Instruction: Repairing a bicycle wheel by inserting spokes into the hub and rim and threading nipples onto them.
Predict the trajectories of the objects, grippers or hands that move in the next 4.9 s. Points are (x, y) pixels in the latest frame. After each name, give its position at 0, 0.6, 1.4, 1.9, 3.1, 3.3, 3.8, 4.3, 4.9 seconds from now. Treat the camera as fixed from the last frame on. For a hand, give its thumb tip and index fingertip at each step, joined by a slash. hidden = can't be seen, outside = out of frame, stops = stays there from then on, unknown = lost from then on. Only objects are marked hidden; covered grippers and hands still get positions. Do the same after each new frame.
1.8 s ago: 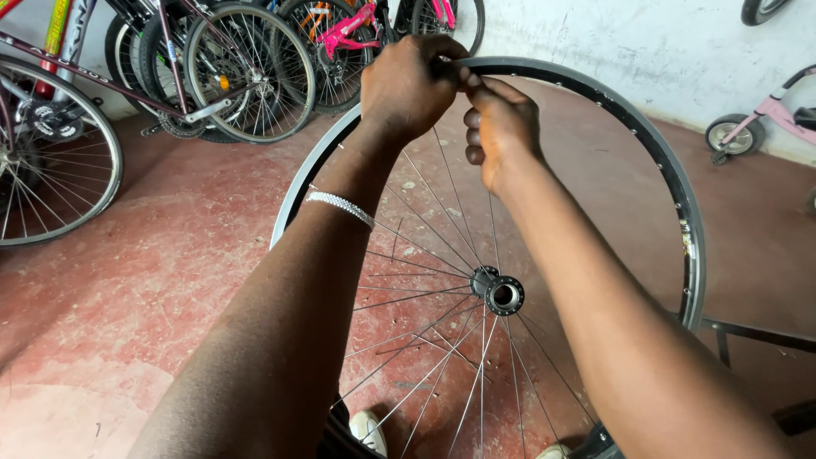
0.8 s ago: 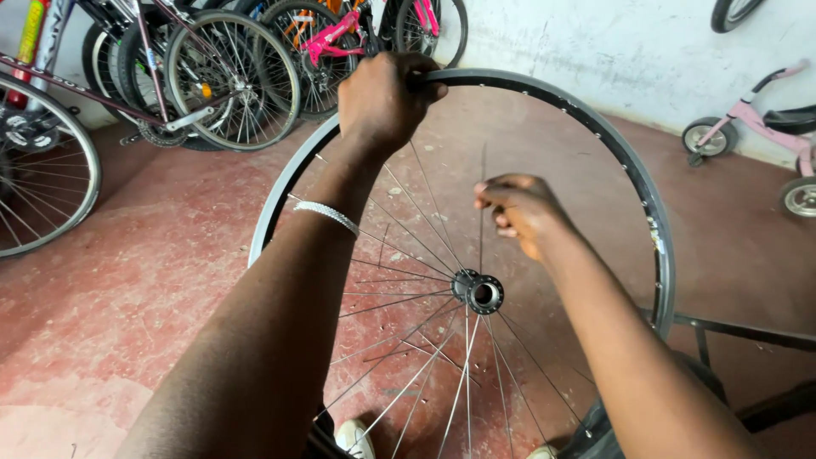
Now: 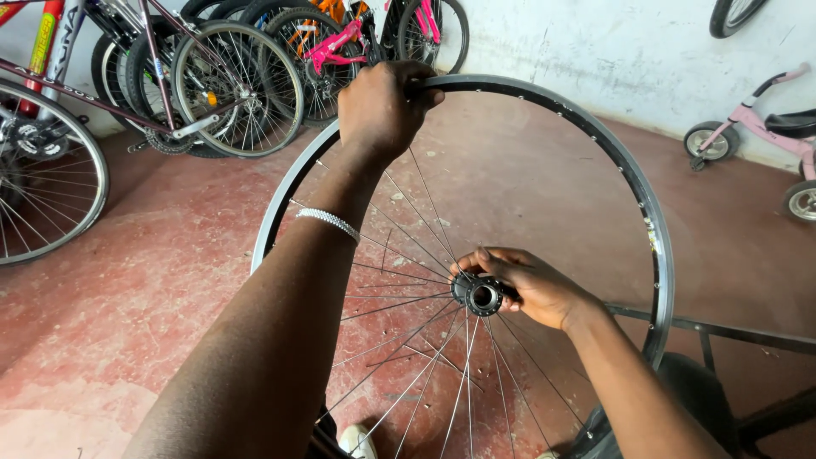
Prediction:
thin metal spoke: (477, 269) (482, 270) (526, 275) (539, 206) hidden hidden hidden hidden hidden
left hand: (438, 94)/(432, 81) (437, 96)/(431, 87) (435, 94)/(430, 82) (436, 95)/(432, 83) (429, 97)/(428, 76) (427, 98)/(433, 82) (400, 69)/(409, 80) (410, 75)/(417, 79) (378, 90)/(385, 125)
right hand: (474, 255)/(455, 273) (492, 272)/(468, 273) (549, 284)/(542, 268) (539, 185)/(538, 167) (440, 62)/(446, 88) stops

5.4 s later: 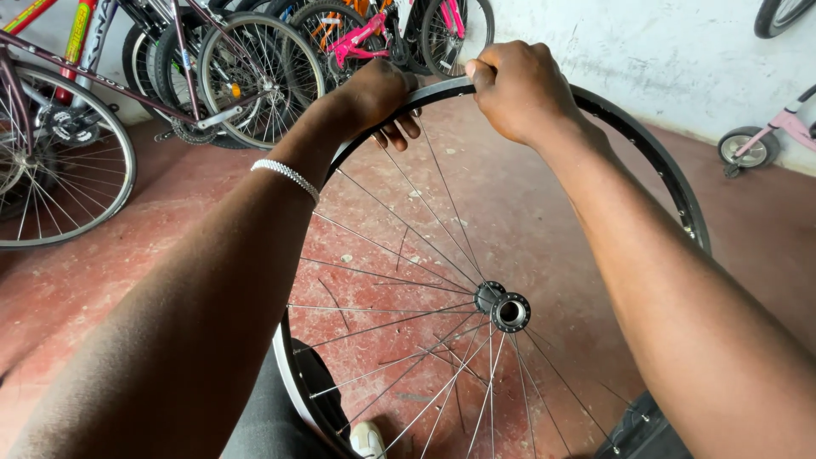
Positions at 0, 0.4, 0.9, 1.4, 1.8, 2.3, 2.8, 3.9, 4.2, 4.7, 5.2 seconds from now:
thin metal spoke: (450, 198) (451, 200) (450, 199) (458, 189) (508, 179) (508, 195) (511, 190) (507, 195) stops
round metal spoke wrench: hidden hidden hidden hidden hidden hidden (508, 236) (496, 253) (499, 253) (501, 231) (520, 116)
left hand: (416, 78)/(417, 117) (435, 68)/(424, 91) (464, 74)/(435, 92) (448, 96)/(454, 93) (555, 87)/(552, 71) (535, 89)/(495, 92) (535, 98)/(497, 93) (530, 100)/(492, 100) (531, 99)/(491, 99) (530, 101)/(492, 97) (525, 87)/(500, 90)
right hand: (475, 65)/(493, 92) (475, 65)/(492, 93) (527, 81)/(513, 68) (453, 180)/(450, 210) (515, 180)/(499, 202) (489, 212)/(489, 221) (495, 248)/(500, 219) (493, 253)/(500, 232) (497, 254)/(495, 236) (505, 237)/(506, 212) (525, 122)/(537, 103)

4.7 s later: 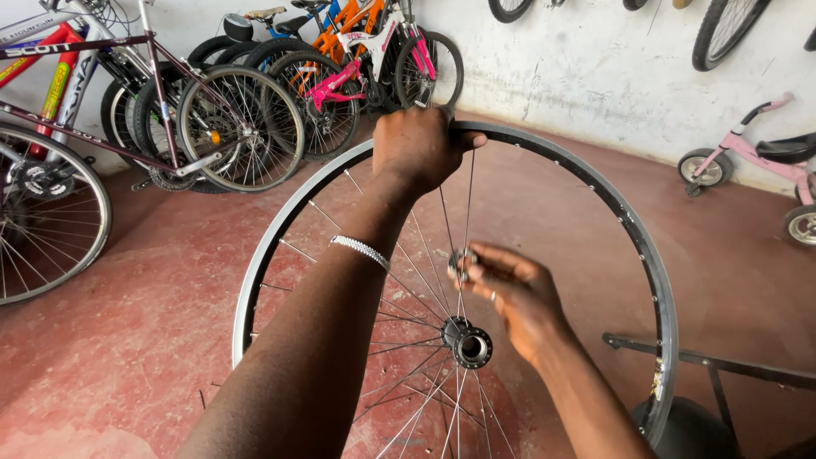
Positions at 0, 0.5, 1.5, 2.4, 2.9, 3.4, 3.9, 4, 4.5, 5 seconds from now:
round metal spoke wrench: (463, 264) (473, 154) (471, 157) (474, 156) (475, 156) (479, 154) (471, 154) (474, 152) (470, 151) (476, 159)
left hand: (479, 141)/(446, 138) (472, 129)/(452, 132) (483, 121)/(451, 138) stops
right hand: (466, 270)/(468, 245) (477, 159)/(488, 142) (486, 133)/(473, 147) (470, 165)/(474, 154) (474, 155)/(477, 169) (486, 143)/(478, 159) (484, 142)/(473, 163) (493, 143)/(472, 161) (474, 151)/(474, 154) (480, 152)/(475, 159)

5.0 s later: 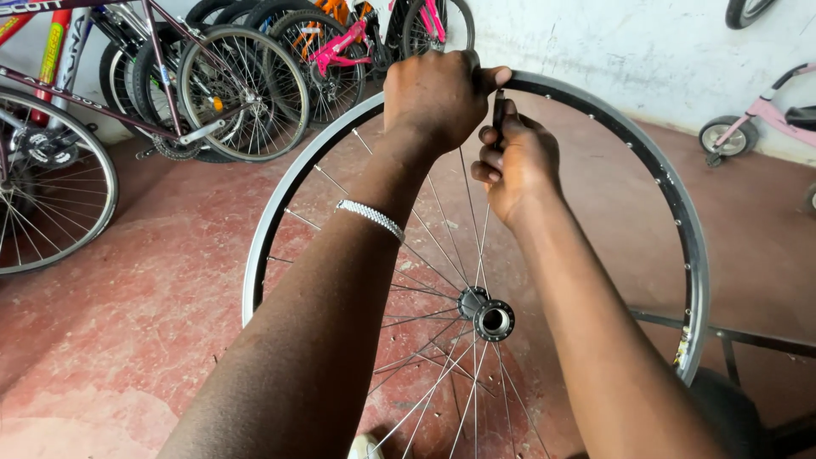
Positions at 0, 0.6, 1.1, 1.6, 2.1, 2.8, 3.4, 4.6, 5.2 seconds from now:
thin metal spoke: (487, 203) (487, 198) (488, 196) (485, 194) (489, 190) (487, 194) (491, 193) (527, 203) (540, 273)
round metal spoke wrench: (498, 112) (499, 103) (497, 101) (497, 109) (503, 139) (505, 121) (510, 121) (572, 155) (581, 252)
left hand: (508, 67)/(466, 88) (512, 68)/(467, 89) (505, 68)/(464, 89) (509, 67)/(462, 91) (510, 62)/(463, 84) (508, 63)/(462, 86) (494, 56)/(482, 72) (501, 102)/(492, 73) (492, 99)/(488, 74)
right hand: (503, 105)/(498, 113) (511, 89)/(492, 117) (526, 82)/(495, 98) (489, 109)/(502, 103) (500, 91)/(494, 113) (496, 86)/(498, 95) (497, 87)/(491, 91) (553, 134)/(539, 142) (553, 286)/(553, 274)

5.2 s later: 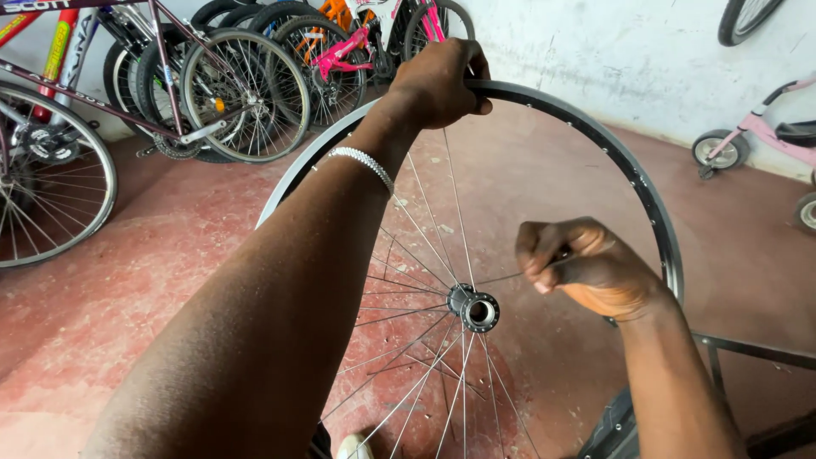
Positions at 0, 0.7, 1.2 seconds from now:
thin metal spoke: (523, 273) (475, 282) hidden
right hand: (535, 286)/(535, 274) (473, 265)/(453, 285) (456, 287)/(452, 286)

